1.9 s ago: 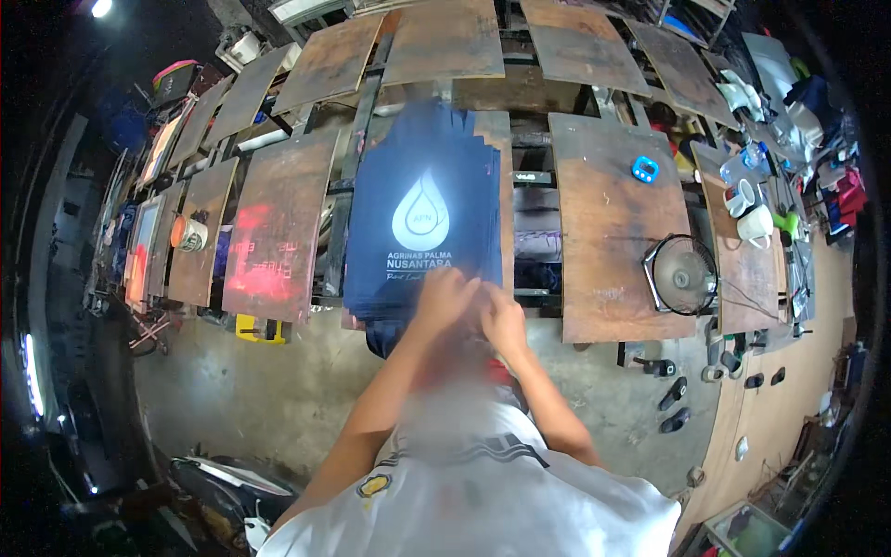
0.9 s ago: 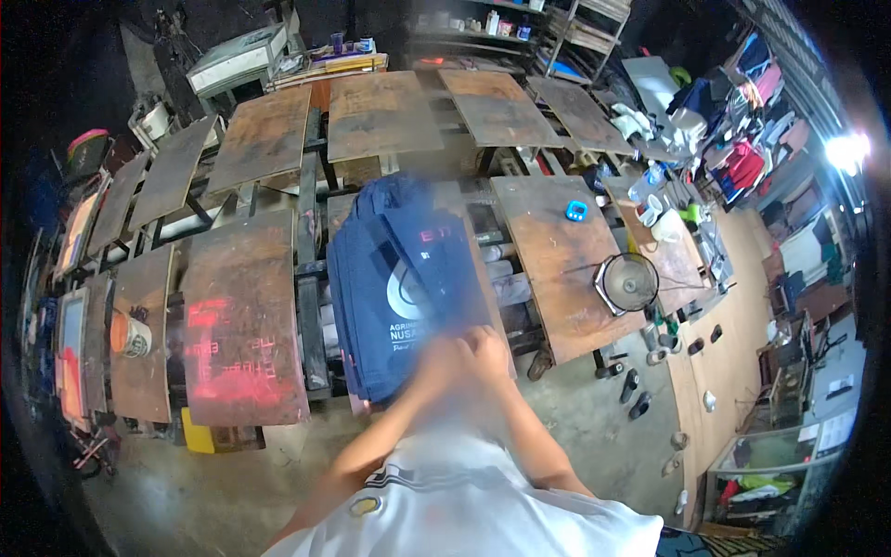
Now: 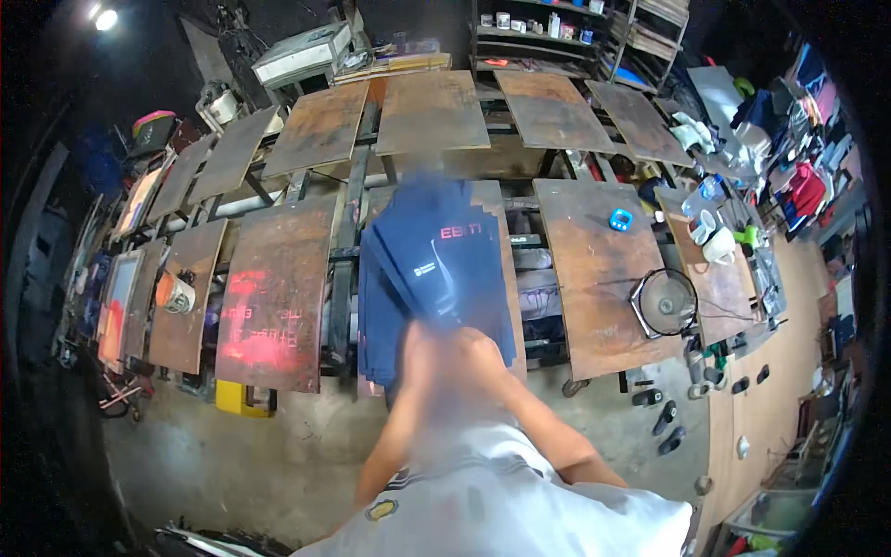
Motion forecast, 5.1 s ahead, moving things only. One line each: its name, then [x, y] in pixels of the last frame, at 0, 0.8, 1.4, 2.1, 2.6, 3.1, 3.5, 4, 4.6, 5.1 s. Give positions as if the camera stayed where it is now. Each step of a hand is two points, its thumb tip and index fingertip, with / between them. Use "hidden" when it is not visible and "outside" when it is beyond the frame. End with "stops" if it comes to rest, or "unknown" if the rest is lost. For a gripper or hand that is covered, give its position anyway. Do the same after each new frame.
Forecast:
navy tote bag with white droplet logo: [425, 278] [410, 297] [424, 297] [419, 296] [407, 277] [406, 280] [414, 285] [417, 292] stops
left hand: [430, 336]/[427, 316] [457, 323]/[445, 316] [470, 299]/[458, 306] [458, 324]/[451, 331] [451, 296]/[445, 308] [472, 300]/[465, 313] [483, 310]/[481, 324] [488, 315]/[481, 330] [475, 322]/[465, 323] [445, 294]/[424, 287]
right hand: [452, 348]/[450, 341] [477, 332]/[483, 330] [469, 330]/[475, 328] [460, 332]/[466, 336] [459, 301]/[465, 308] [481, 304]/[485, 306] [489, 306]/[496, 307] [492, 312]/[499, 313] [475, 306]/[483, 302] [466, 324]/[468, 317]

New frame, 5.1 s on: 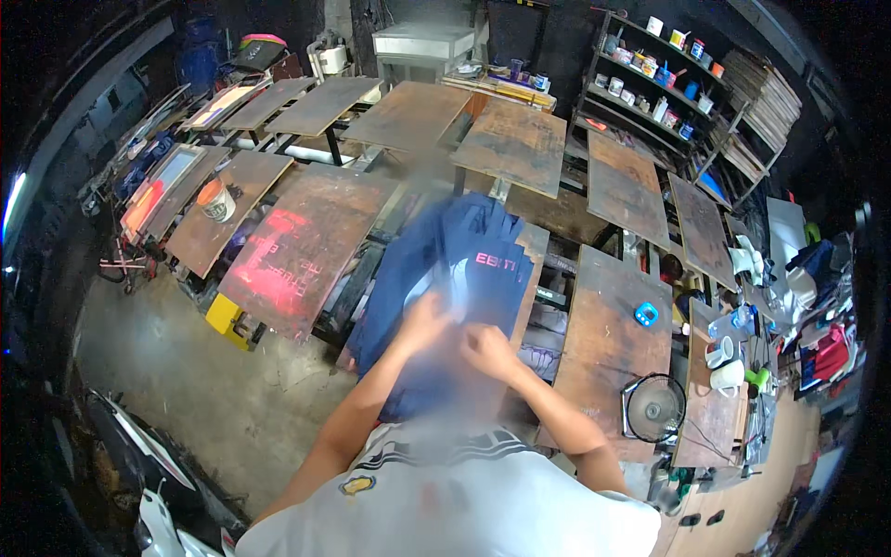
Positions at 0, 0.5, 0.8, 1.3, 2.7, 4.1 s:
navy tote bag with white droplet logo: [429, 299] [431, 297] [442, 301] [441, 305] [454, 300] [448, 307]
left hand: [456, 312]/[441, 297] [453, 318]/[449, 320] [458, 342]/[457, 337] [443, 278]/[444, 278] [434, 267]/[457, 282] [429, 284]/[447, 288]
right hand: [462, 346]/[467, 340] [469, 343]/[477, 342] [471, 315]/[484, 316] [464, 314]/[476, 314] [476, 283]/[456, 274] [470, 304]/[454, 311]

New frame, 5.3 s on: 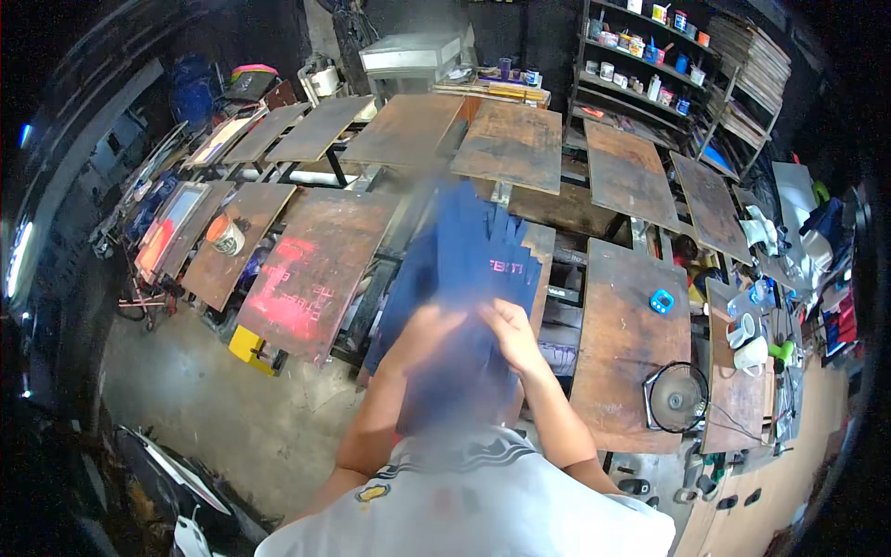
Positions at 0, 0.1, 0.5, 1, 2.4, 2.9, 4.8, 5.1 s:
navy tote bag with white droplet logo: [462, 299] [466, 298] [472, 287] [451, 291] [467, 363] [473, 311] [472, 323] [473, 336]
left hand: [461, 313]/[469, 316] [455, 309]/[468, 308] [449, 304]/[470, 298] [450, 281]/[448, 270] [458, 305]/[465, 293] [433, 270]/[422, 271] [491, 326]/[487, 332] [490, 297]/[491, 292]
right hand: [477, 309]/[466, 315] [482, 307]/[465, 309] [495, 307]/[473, 299] [473, 332]/[479, 342] [532, 323]/[517, 312] [572, 339]/[533, 339] [506, 334]/[504, 336] [482, 344]/[490, 340]

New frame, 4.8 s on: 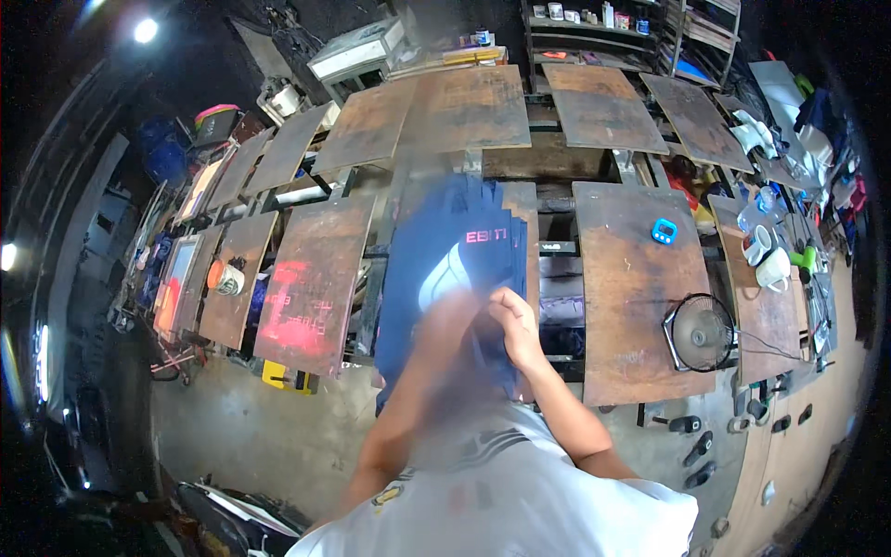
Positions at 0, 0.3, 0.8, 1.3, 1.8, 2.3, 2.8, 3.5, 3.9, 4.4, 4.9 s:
navy tote bag with white droplet logo: [452, 306] [454, 320] [443, 311] [432, 320] [431, 315] [441, 311] [446, 309] [440, 313] stops
left hand: [473, 305]/[471, 311] [459, 277]/[461, 271] [437, 302]/[437, 308] [430, 305]/[427, 315] [433, 300]/[422, 293] [443, 310]/[441, 297] [446, 314]/[446, 288] [434, 305]/[443, 283] [438, 304]/[445, 286] [438, 296]/[440, 284] [438, 295]/[447, 275]
right hand: [489, 310]/[489, 312] [467, 326]/[475, 319] [468, 295]/[468, 303] [453, 322]/[454, 336] [457, 305]/[451, 302] [457, 313]/[452, 307] [465, 304]/[467, 295] [448, 313]/[454, 312] [454, 302]/[463, 302] [460, 307]/[464, 306] [455, 307]/[457, 305]

